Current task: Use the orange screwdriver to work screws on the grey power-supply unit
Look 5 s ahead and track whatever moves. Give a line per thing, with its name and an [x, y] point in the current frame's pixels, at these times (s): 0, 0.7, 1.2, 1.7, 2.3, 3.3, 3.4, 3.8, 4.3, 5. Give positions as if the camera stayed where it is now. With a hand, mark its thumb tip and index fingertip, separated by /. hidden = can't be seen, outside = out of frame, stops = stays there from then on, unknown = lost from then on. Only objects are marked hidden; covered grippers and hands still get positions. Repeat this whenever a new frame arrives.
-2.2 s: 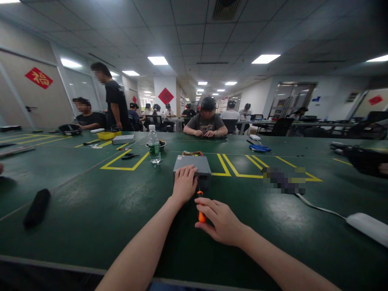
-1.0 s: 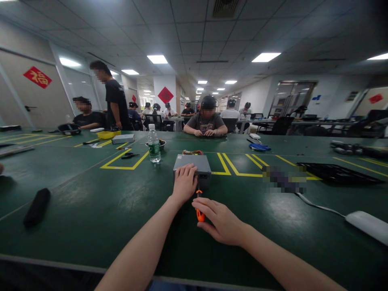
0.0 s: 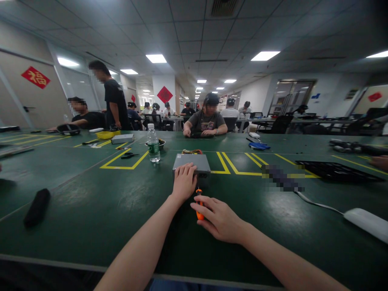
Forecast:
right hand: [213, 222]/[206, 207] [209, 229]/[213, 212] [210, 228]/[211, 209] [209, 229]/[207, 209] [211, 226]/[205, 206] [211, 224]/[208, 208] [211, 223]/[213, 210] [211, 224]/[211, 209] [212, 223]/[213, 209] [212, 223]/[212, 206]

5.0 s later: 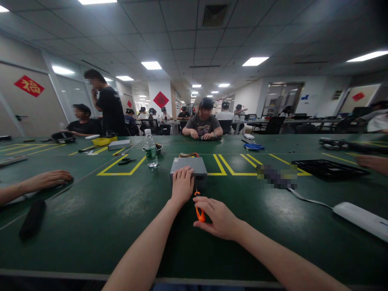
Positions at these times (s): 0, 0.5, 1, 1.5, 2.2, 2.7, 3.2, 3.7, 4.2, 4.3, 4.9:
orange-handled screwdriver: [199, 205] [211, 201] [208, 201] [214, 199] [214, 203] [214, 202] [211, 203] stops
right hand: [210, 224]/[209, 207] [224, 213]/[219, 205] [222, 219]/[217, 204] [227, 217]/[220, 200] [229, 221]/[222, 205] [229, 221]/[224, 204] [225, 223]/[221, 206] [224, 224]/[218, 207] stops

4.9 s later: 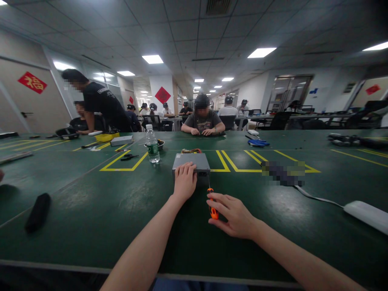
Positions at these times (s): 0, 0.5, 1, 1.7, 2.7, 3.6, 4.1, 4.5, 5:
orange-handled screwdriver: [212, 200] [211, 201] [212, 201] [216, 200] [214, 200] [206, 201] [205, 199] [201, 201] [202, 200]
right hand: [226, 220]/[222, 205] [226, 221]/[221, 205] [225, 222]/[220, 205] [228, 217]/[228, 204] [228, 220]/[226, 205] [220, 220]/[219, 207] [218, 217]/[217, 204] [213, 221]/[210, 207] [215, 220]/[214, 202]

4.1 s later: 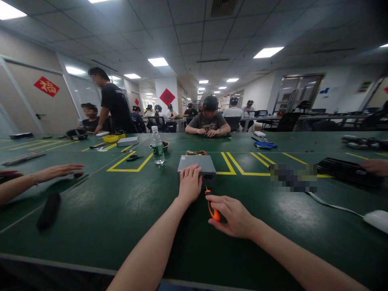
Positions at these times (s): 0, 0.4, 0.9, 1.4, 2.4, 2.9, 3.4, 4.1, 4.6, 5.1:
right hand: [225, 222]/[224, 209] [220, 226]/[217, 211] [222, 225]/[221, 207] [220, 228]/[218, 209] [220, 228]/[216, 209] [221, 227]/[215, 210] [222, 224]/[215, 209] stops

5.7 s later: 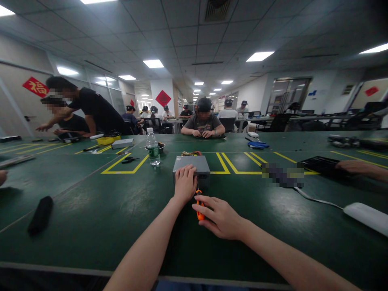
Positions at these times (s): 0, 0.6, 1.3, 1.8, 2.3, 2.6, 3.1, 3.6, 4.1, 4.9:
orange-handled screwdriver: [199, 203] [205, 201] [203, 201] [216, 197] [209, 200] [207, 199] [209, 194] [206, 197] [206, 197] [204, 193]
left hand: [209, 177]/[210, 169] [208, 177]/[211, 169] [208, 177]/[210, 170] [208, 177]/[210, 170] [209, 177]/[210, 170] [209, 177]/[210, 170] [209, 177]/[211, 170] [209, 177]/[211, 169] [213, 180]/[214, 181] [208, 176]/[211, 168]
right hand: [215, 223]/[208, 208] [215, 220]/[217, 207] [216, 222]/[216, 206] [231, 209]/[227, 199] [225, 215]/[221, 204] [222, 215]/[219, 204] [225, 203]/[219, 196] [223, 207]/[216, 205] [218, 207]/[216, 199] [220, 204]/[212, 195]

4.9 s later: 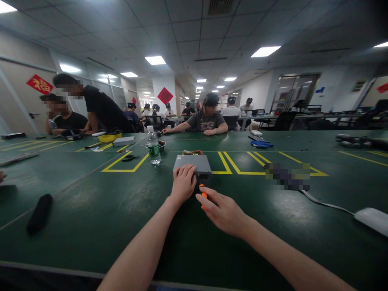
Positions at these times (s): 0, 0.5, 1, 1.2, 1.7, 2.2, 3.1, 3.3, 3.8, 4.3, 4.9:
orange-handled screwdriver: [204, 196] [201, 198] [202, 201] [207, 199] [207, 202] [207, 199] [204, 200] [207, 200] [220, 200] [220, 198] [214, 201]
right hand: [220, 208]/[211, 198] [218, 208]/[208, 201] [220, 206]/[210, 199] [218, 204]/[217, 200] [218, 203]/[217, 202] [217, 206]/[215, 200] [218, 214]/[212, 203] [216, 213]/[219, 204] [231, 206]/[227, 200] [233, 204]/[228, 199] [227, 217]/[224, 205]

